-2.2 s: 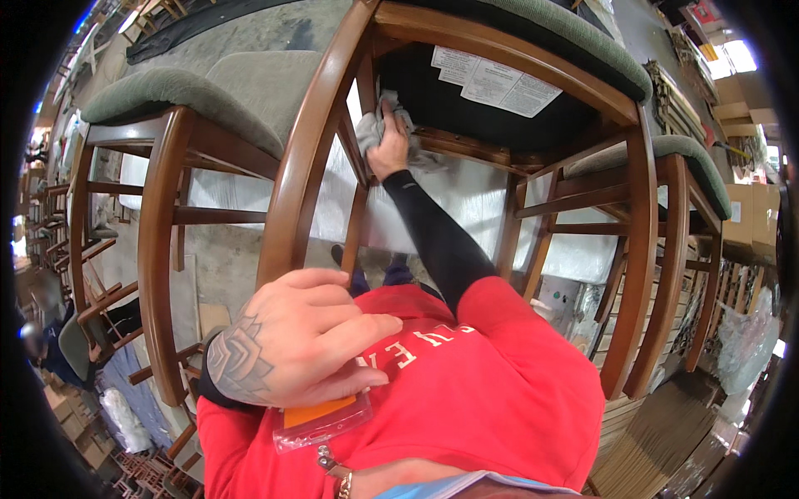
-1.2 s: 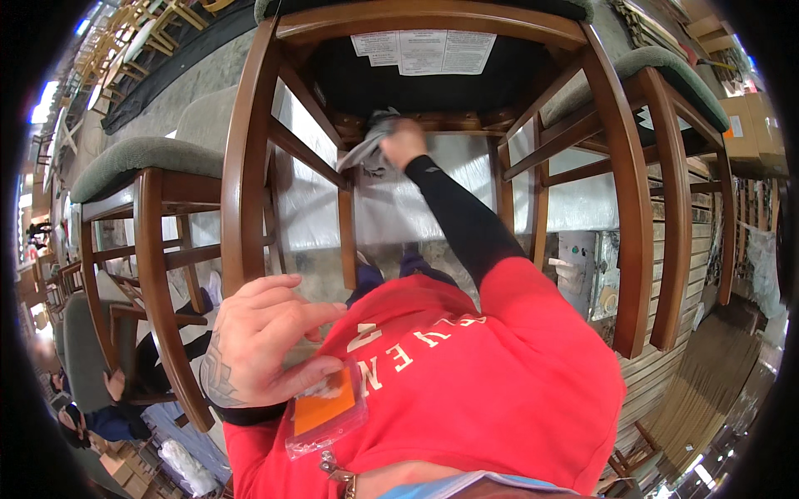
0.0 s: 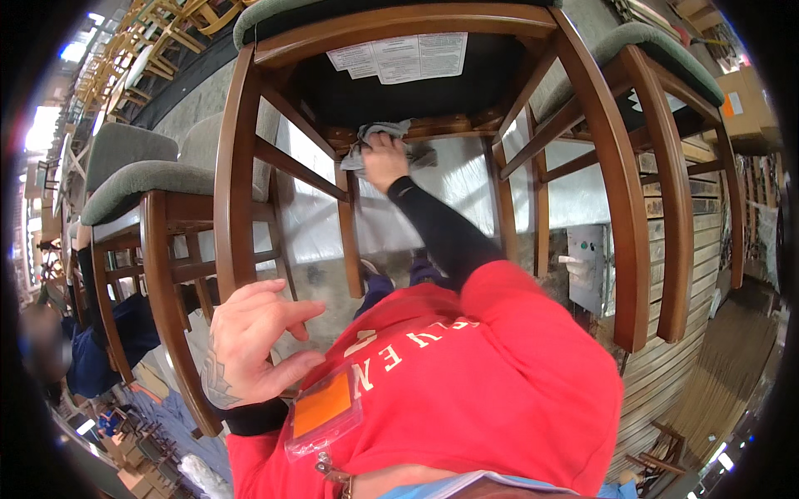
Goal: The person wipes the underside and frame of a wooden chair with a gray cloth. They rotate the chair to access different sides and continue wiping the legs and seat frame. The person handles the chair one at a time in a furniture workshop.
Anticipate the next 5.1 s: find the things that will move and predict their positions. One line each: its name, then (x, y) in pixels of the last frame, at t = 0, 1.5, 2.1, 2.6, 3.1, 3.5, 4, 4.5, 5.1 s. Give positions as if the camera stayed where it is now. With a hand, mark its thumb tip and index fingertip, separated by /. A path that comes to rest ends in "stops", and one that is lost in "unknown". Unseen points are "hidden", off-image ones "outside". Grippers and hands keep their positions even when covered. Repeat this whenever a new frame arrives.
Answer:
gray cloth: (378, 138) (503, 100) (504, 64) (522, 49) (415, 141) (344, 156) (314, 156) (308, 76) outside
left hand: (324, 359)/(318, 313) (327, 362)/(315, 311) (324, 361)/(311, 309) (323, 354)/(311, 304) (319, 354)/(303, 308) (328, 364)/(307, 314) (337, 368)/(316, 313) (319, 340)/(307, 301) (343, 336)/(336, 290)
right hand: (372, 158)/(372, 150) (495, 106)/(543, 95) (507, 80)/(552, 71) (518, 60)/(558, 49) (416, 144)/(425, 129) (331, 180)/(326, 175) (290, 189)/(296, 149) (290, 115)/(298, 69) (406, 20)/(417, 7)

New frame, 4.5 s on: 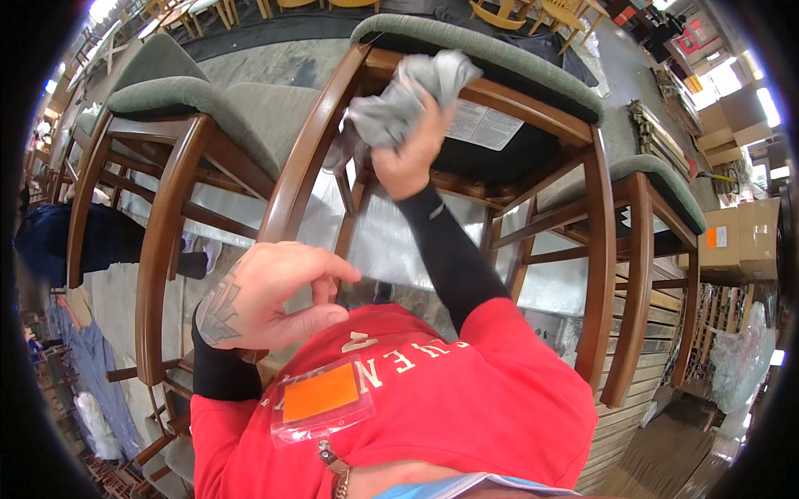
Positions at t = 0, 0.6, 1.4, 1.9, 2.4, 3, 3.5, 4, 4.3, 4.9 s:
gray cloth: (403, 100) (538, 101) (462, 109) (391, 178) (370, 177) (396, 180) (370, 169) (486, 203) (432, 204) (429, 229)
left hand: (342, 321)/(349, 282) (358, 326)/(370, 283) (349, 339)/(366, 290) (358, 353)/(365, 294) (350, 357)/(352, 292) (337, 365)/(344, 302) (342, 365)/(346, 298) (328, 351)/(333, 292) (314, 305)/(316, 253) (398, 442)/(422, 425)
right hand: (371, 122)/(399, 90) (493, 97)/(506, 91) (404, 125)/(434, 89) (356, 176)/(357, 165) (332, 175)/(334, 174) (376, 186)/(377, 174) (375, 176)/(382, 162) (476, 190)/(495, 185) (394, 207)/(395, 211) (548, 358)/(545, 344)

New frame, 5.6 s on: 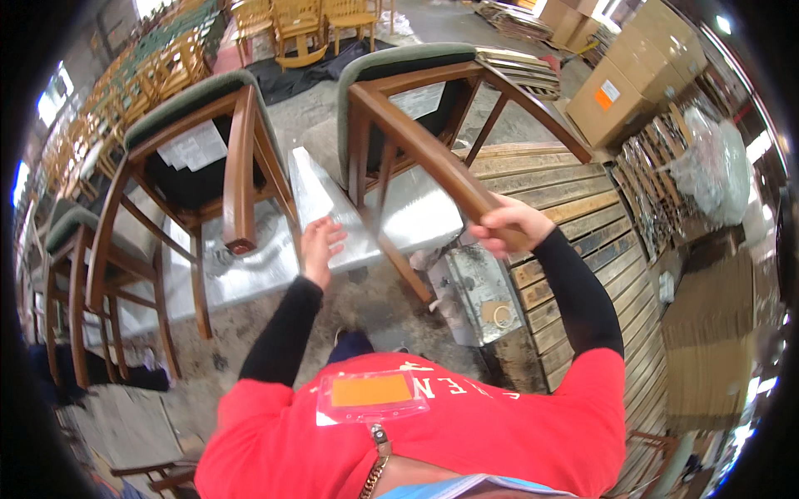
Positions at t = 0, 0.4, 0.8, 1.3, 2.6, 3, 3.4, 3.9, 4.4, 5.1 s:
wooden chair with green cushion: (210, 181) (210, 181) (210, 181) (210, 181) (210, 181) (210, 181) (210, 181) (182, 180) (207, 175) (328, 142)
wooden chair with green cushion: (412, 131) (404, 131) (410, 160) (456, 142) (624, 200) stops
left hand: (327, 220)/(328, 216) (310, 161)/(305, 180) (311, 154)/(322, 157) (328, 157)/(337, 160) (531, 262)/(523, 255) (330, 377)/(322, 389) (194, 324)/(201, 344) (81, 284)/(67, 274) (105, 283)/(103, 266) (242, 234)/(227, 225)
right hand: (480, 222)/(455, 200) (526, 237)/(490, 220) (459, 93)/(450, 113) (504, 90)/(503, 102) (629, 270)/(623, 264) (487, 299)/(492, 312) (383, 200)/(391, 215) (218, 152)/(211, 175) (245, 150)/(239, 157) (473, 116)/(442, 121)

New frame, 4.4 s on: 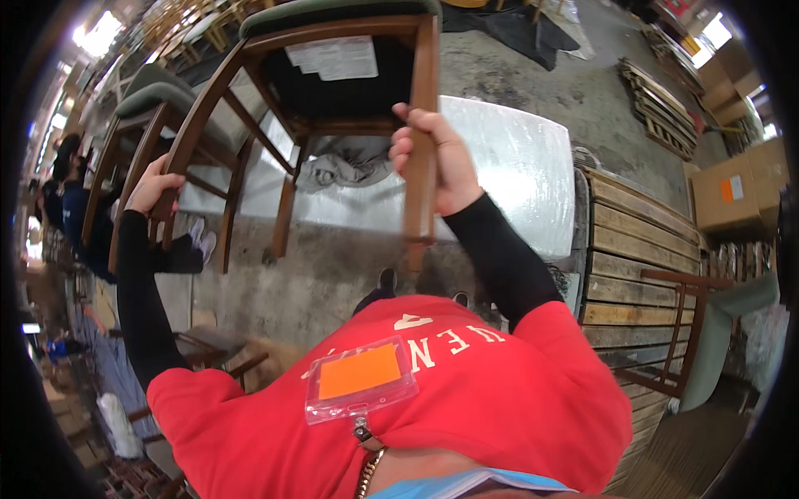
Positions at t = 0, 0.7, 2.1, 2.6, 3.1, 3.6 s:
gray cloth: (343, 168) (343, 168) (496, 194) (458, 30) (449, 209) (433, 176)
wooden chair with green cushion: (340, 97) (492, 126) (521, 123) (552, 132) (525, 122) (525, 122)
left hand: (177, 182)/(180, 160) (378, 222)/(358, 193) (459, 222)/(436, 166) (456, 185)/(424, 138) (427, 172)/(412, 125) (442, 230)/(427, 142)
right hand: (413, 112)/(399, 113) (653, 205)/(624, 188) (504, 199)/(491, 168) (452, 47)/(456, 26) (451, 194)/(462, 175) (435, 189)/(442, 171)

